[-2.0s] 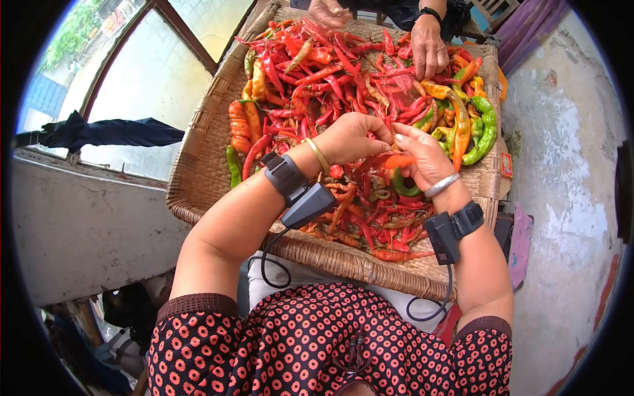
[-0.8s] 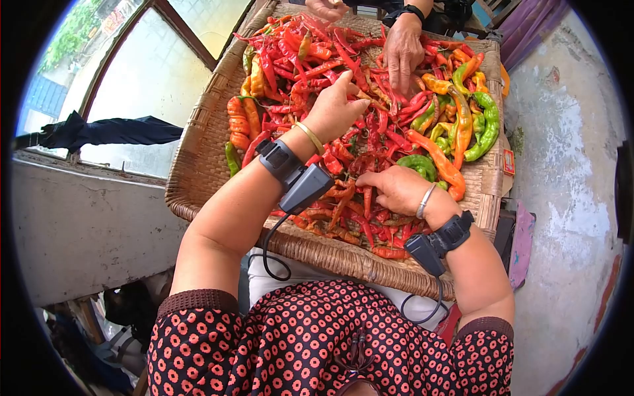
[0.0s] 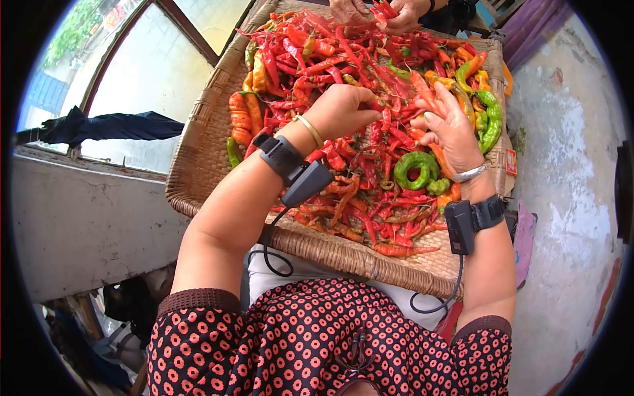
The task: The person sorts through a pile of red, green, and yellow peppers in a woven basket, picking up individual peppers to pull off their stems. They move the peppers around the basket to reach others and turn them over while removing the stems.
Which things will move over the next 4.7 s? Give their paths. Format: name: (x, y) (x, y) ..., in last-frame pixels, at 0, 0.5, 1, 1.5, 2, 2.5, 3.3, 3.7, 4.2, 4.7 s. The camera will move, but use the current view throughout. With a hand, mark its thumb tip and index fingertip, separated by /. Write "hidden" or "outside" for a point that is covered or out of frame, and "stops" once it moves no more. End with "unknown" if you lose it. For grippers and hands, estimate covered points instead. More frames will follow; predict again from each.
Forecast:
tapered orange-red pepper: (424, 92) (403, 100) (403, 100) (403, 100) hidden hidden hidden hidden hidden hidden
long slender red pepper: hidden hidden hidden (394, 142) (431, 104) hidden hidden hidden hidden hidden
narrow red pepper: hidden hidden hidden hidden hidden (382, 107) (376, 96) (376, 96) hidden hidden
left hand: (375, 116)/(372, 112) (394, 144)/(388, 138) (374, 135)/(373, 130) (375, 146)/(381, 135) (381, 71)/(381, 54) (392, 113)/(390, 119) (376, 143)/(373, 139) (371, 129)/(367, 125) (372, 89)/(366, 95) (371, 74)/(373, 72)
right hand: (432, 108)/(436, 85) (403, 139)/(401, 136) (403, 144)/(403, 131) (402, 146)/(402, 139) (441, 112)/(429, 98) (415, 118)/(407, 113) (392, 156)/(396, 150) (392, 156)/(398, 137) (391, 150)/(399, 143) (425, 99)/(424, 105)

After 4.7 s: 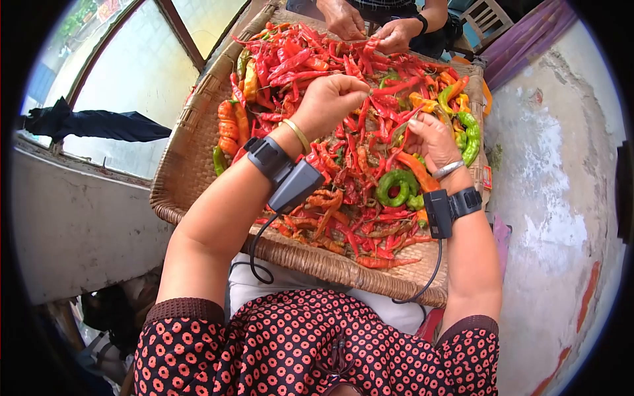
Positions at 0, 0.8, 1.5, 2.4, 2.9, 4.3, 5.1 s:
straight bright red pepper: (364, 111) (378, 105) (371, 98) (376, 108) hidden hidden hidden
left hand: (364, 94)/(365, 92) (376, 129)/(372, 129) (376, 119)/(378, 118) (377, 129)/(374, 135) (395, 138)/(395, 132) (353, 134)/(366, 110) (363, 132)/(364, 127)
right hand: (411, 120)/(410, 126) (423, 111)/(419, 103) (392, 150)/(395, 146) (412, 131)/(412, 135) (411, 121)/(405, 122) (381, 144)/(383, 126) (384, 153)/(388, 148)

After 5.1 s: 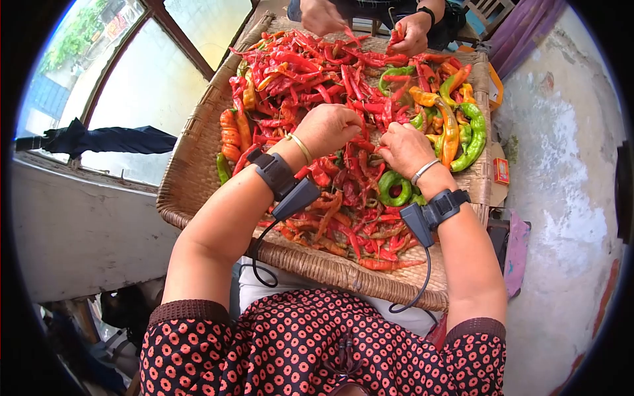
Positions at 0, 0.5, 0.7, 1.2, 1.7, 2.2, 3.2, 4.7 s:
plump curved red pepper: hidden hidden hidden (372, 146) (355, 144) (401, 110) (380, 111) (380, 111)
withered yellow-brown pepper: hidden hidden hidden hidden hidden hidden (360, 134) (353, 152)
left hand: (357, 132)/(358, 126) (361, 123)/(361, 109) (362, 134)/(361, 125) (355, 127)/(353, 131) (350, 113)/(351, 111) (345, 95)/(348, 94) (354, 149)/(350, 147) (337, 138)/(342, 134)
right hand: (383, 151)/(387, 147) (389, 153)/(394, 147) (387, 153)/(390, 146) (399, 119)/(396, 114) (374, 155)/(366, 142) (401, 106)/(399, 105) (372, 153)/(380, 147) (368, 157)/(368, 150)

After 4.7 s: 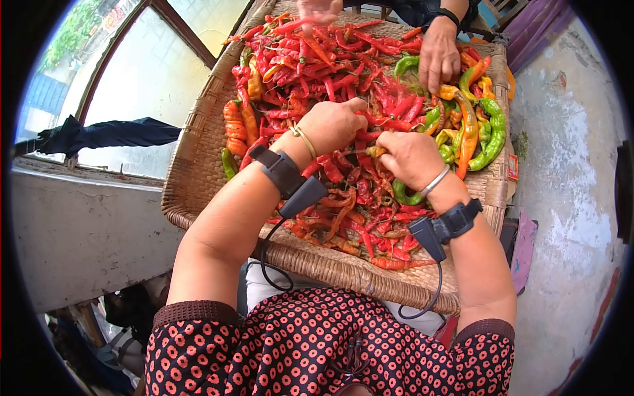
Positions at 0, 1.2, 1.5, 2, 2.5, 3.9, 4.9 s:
withered yellow-brown pepper: (375, 151) (408, 102) (400, 111) stops
glossy red pepper: (369, 136) (397, 115) (400, 106) hidden hidden hidden hidden
slim red chili: hidden hidden hidden (394, 137) (385, 111) hidden hidden
left hand: (352, 131)/(356, 127) (380, 95)/(380, 102) (362, 115)/(362, 103) (367, 136)/(376, 129) (371, 102)/(377, 87) (356, 108)/(366, 97) (339, 143)/(342, 139)
right hand: (385, 153)/(385, 145) (419, 104)/(408, 101) (430, 101)/(425, 101) (409, 131)/(407, 133) (432, 106)/(425, 100) (363, 188)/(362, 167) (402, 132)/(400, 123)

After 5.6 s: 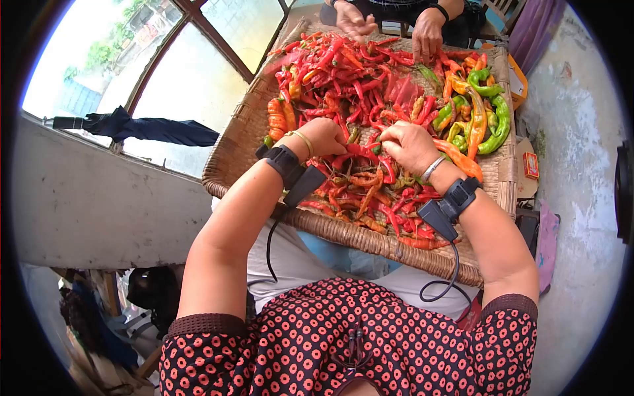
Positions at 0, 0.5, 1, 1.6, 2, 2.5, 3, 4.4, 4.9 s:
green-stemmed red pepper: (362, 151) (355, 163) (362, 158) (367, 154) (371, 151) (366, 130) (348, 127) hidden hidden
left hand: (341, 153)/(335, 148) (369, 150)/(370, 147) (362, 113)/(363, 116) (375, 156)/(370, 154) (364, 173)/(355, 167) (365, 153)/(358, 149) (356, 115)/(353, 121) (355, 138)/(346, 136) (360, 132)/(356, 131)
right hand: (386, 143)/(385, 140) (378, 157)/(377, 140) (428, 86)/(430, 82) (408, 117)/(405, 120) (408, 122)/(410, 107) (395, 118)/(402, 114) (375, 114)/(380, 108) (386, 152)/(377, 130) (390, 132)/(387, 128)

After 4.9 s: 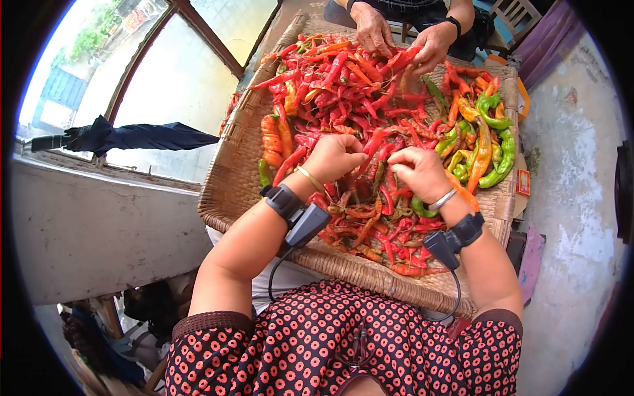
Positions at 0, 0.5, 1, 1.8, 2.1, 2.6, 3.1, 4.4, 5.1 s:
small dark red pepper: hidden (388, 161) (396, 148) hidden hidden hidden hidden hidden hidden
thin pointed red pepper: hidden hidden (368, 178) (363, 153) (366, 155) (371, 144) (391, 115) hidden hidden
left hand: (362, 160)/(357, 157) (384, 169)/(382, 167) (359, 172)/(369, 167) (370, 147)/(370, 151) (369, 152)/(368, 153) (375, 137)/(375, 145) (381, 141)/(388, 124) (345, 114)/(343, 68) (335, 105)/(337, 99)
right hand: (395, 168)/(392, 162) (394, 157)/(388, 146) (413, 156)/(408, 143) (398, 185)/(398, 177) (388, 210)/(391, 203) (441, 128)/(436, 134) (417, 149)/(412, 136) (413, 157)/(411, 149) (412, 160)/(412, 154)

